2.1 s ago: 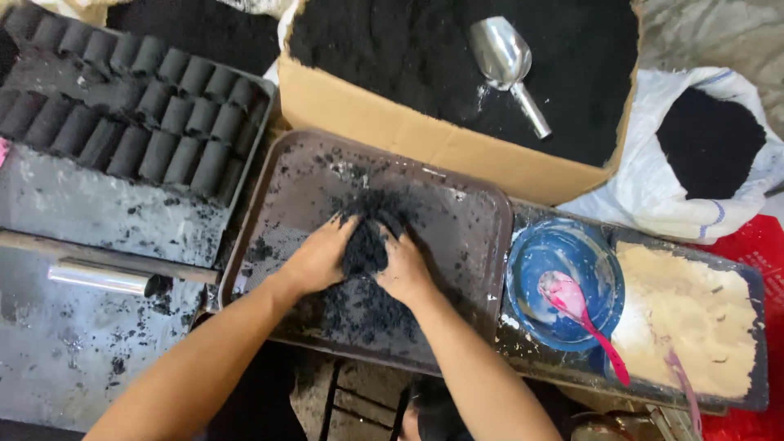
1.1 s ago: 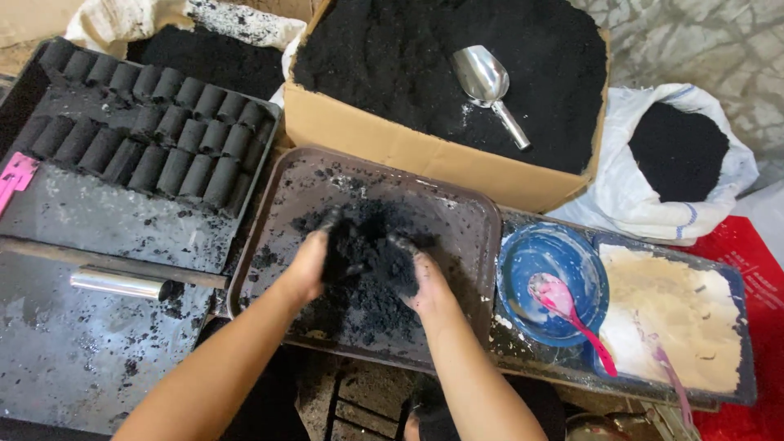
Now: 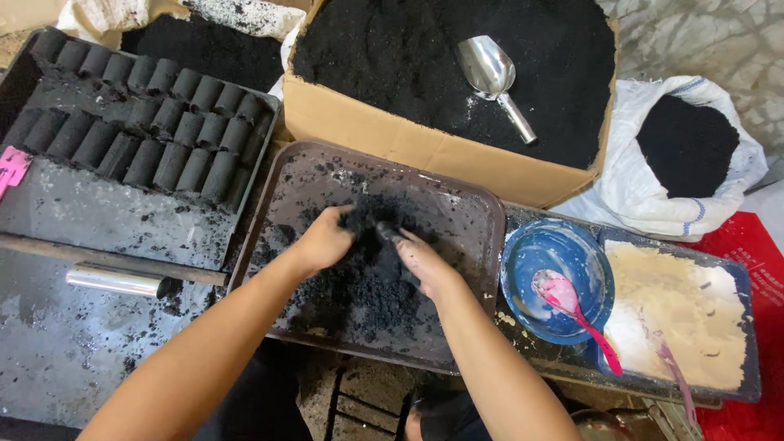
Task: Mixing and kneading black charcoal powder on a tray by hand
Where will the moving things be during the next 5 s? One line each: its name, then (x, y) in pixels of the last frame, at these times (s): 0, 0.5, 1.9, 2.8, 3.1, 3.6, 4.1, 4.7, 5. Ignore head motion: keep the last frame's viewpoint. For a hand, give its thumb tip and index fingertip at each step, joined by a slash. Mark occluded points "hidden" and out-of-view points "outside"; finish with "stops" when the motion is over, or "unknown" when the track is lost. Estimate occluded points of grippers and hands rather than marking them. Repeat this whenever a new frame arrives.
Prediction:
damp black charcoal mixture: (371, 257) (374, 258) (370, 261) (355, 263) (349, 259) (360, 251) (369, 260) stops
left hand: (361, 234)/(378, 234) (355, 242)/(358, 220) (340, 239)/(358, 221) (324, 270)/(308, 221) (314, 299)/(329, 251) (333, 257)/(350, 226) (331, 240)/(350, 226) (363, 245)/(363, 214) (333, 248)/(348, 220)
right hand: (389, 234)/(390, 224) (392, 244)/(407, 229) (392, 256)/(388, 245) (357, 232)/(363, 206) (363, 292)/(363, 253) (375, 263)/(366, 234) (393, 254)/(393, 244) (384, 250)/(383, 239) (390, 259)/(393, 250)

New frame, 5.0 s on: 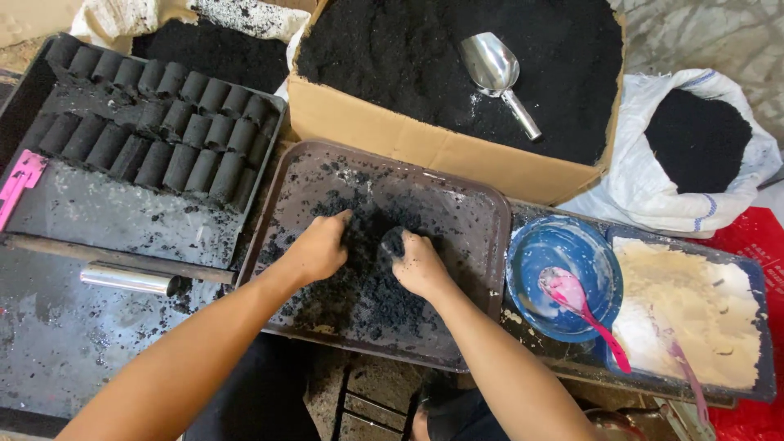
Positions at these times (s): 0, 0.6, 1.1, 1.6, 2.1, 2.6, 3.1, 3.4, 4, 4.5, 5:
damp black charcoal mixture: (371, 260) (370, 262) (367, 257) (371, 252) (370, 255) (370, 243) (370, 249) (371, 249) (370, 251) (365, 245) (354, 262)
left hand: (338, 246)/(352, 219) (339, 245)/(357, 224) (328, 279)/(334, 225) (373, 296)/(362, 223) (338, 266)/(359, 233) (349, 232)/(349, 217) (348, 242)/(349, 248) (339, 234)/(338, 240) (350, 239)/(349, 239) (336, 254)/(350, 219) (317, 299)/(335, 240)
right hand: (394, 257)/(398, 249) (400, 257)/(395, 238) (404, 302)/(407, 262) (367, 267)/(379, 235) (378, 275)/(376, 232) (389, 241)/(393, 229) (390, 253)/(392, 245) (396, 250)/(395, 251) (390, 239)/(390, 239) (379, 241)/(384, 203) (365, 303)/(362, 246)

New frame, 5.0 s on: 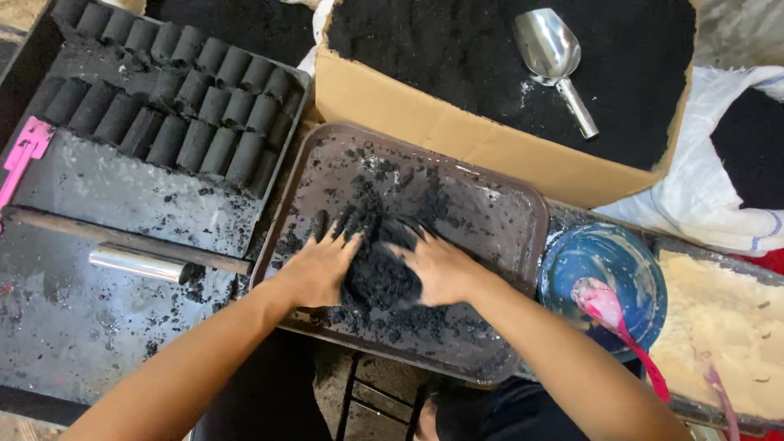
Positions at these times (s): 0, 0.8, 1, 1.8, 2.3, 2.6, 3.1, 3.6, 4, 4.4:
damp black charcoal mixture: (381, 267) (402, 243) (403, 246) (398, 254) (400, 257) (405, 257) (404, 245) (399, 262) (399, 252) (405, 245)
left hand: (339, 305)/(361, 240) (364, 233)/(378, 203) (360, 242)/(373, 214) (354, 247)/(372, 201) (366, 248)/(381, 218) (370, 293)/(376, 225) (397, 291)/(389, 211) (343, 322)/(361, 261) (344, 313)/(327, 250) (372, 237)/(357, 195)
right hand: (393, 316)/(390, 249) (418, 236)/(418, 225) (423, 251)/(421, 243) (420, 242)/(424, 237) (425, 263)/(427, 220) (428, 291)/(433, 243) (400, 255)/(406, 225) (421, 342)/(422, 279) (451, 309)/(469, 297) (437, 233)/(446, 231)

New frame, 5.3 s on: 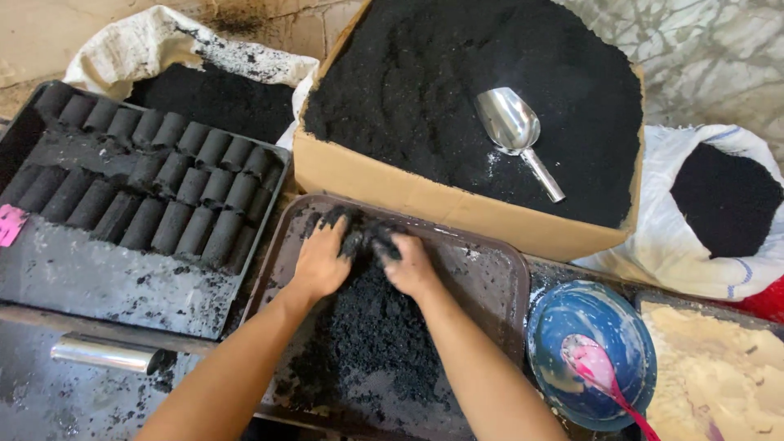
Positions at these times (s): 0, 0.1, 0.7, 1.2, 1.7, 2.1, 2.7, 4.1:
damp black charcoal mixture: (374, 312) (372, 318) (389, 324) (381, 319) (379, 330) (382, 338) (382, 335) (362, 327)
left hand: (354, 243)/(344, 218) (347, 267)/(352, 231) (358, 288)/(370, 254) (348, 332)/(315, 291) (312, 397)/(317, 320) (315, 387)/(335, 325) (284, 363)/(299, 297) (279, 368)/(274, 310)
right hand: (375, 255)/(376, 253) (369, 268)/(370, 265) (421, 277)/(424, 279) (434, 370)/(435, 361) (432, 397)/(457, 359) (380, 423)/(390, 365) (332, 428)/(326, 372) (345, 371)/(354, 337)

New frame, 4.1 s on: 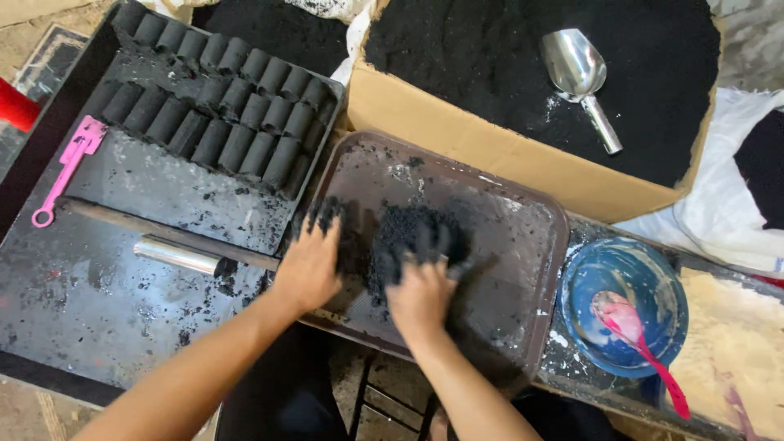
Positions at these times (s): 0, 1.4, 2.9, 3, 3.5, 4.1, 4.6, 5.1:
damp black charcoal mixture: (412, 249) (428, 259) (435, 259) (434, 259) (432, 256) (421, 257) (428, 259) (431, 252)
left hand: (336, 276)/(333, 225) (374, 296)/(386, 243) (407, 231)/(429, 221) (409, 230)/(427, 222) (402, 232)/(408, 230) (381, 241)/(400, 212) (386, 242)/(414, 224) (385, 261)/(399, 225)
right hand: (392, 287)/(403, 258) (450, 322)/(458, 271) (469, 271)/(469, 239) (472, 267)/(471, 248) (468, 264)/(466, 251) (458, 267)/(457, 253) (470, 271)/(469, 223) (468, 274)/(467, 255)

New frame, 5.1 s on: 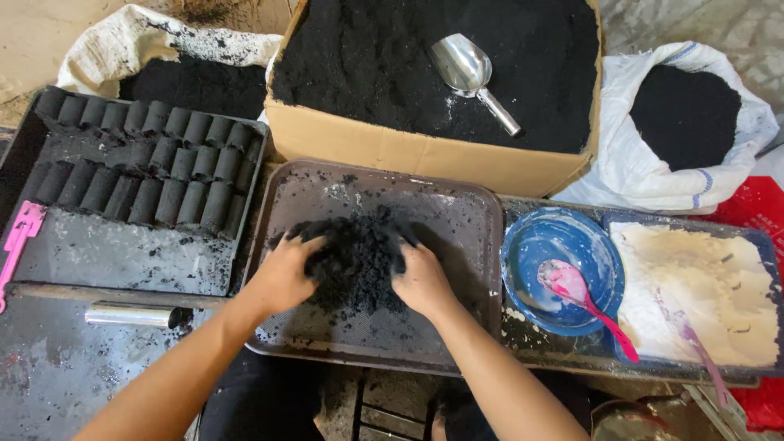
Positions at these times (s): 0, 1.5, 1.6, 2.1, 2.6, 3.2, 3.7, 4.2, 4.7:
left hand: (315, 278)/(326, 242) (340, 280)/(344, 241) (343, 273)/(346, 237) (329, 253)/(341, 219) (335, 257)/(336, 253) (336, 253)/(340, 246) (352, 250)/(334, 214) (338, 260)/(342, 224) (352, 266)/(349, 224)
right hand: (392, 273)/(392, 256) (380, 291)/(369, 257) (388, 286)/(378, 257) (379, 270)/(384, 253) (390, 259)/(389, 254) (375, 254)/(372, 258) (349, 244)/(360, 230) (379, 255)/(383, 257) (386, 256)/(386, 261)

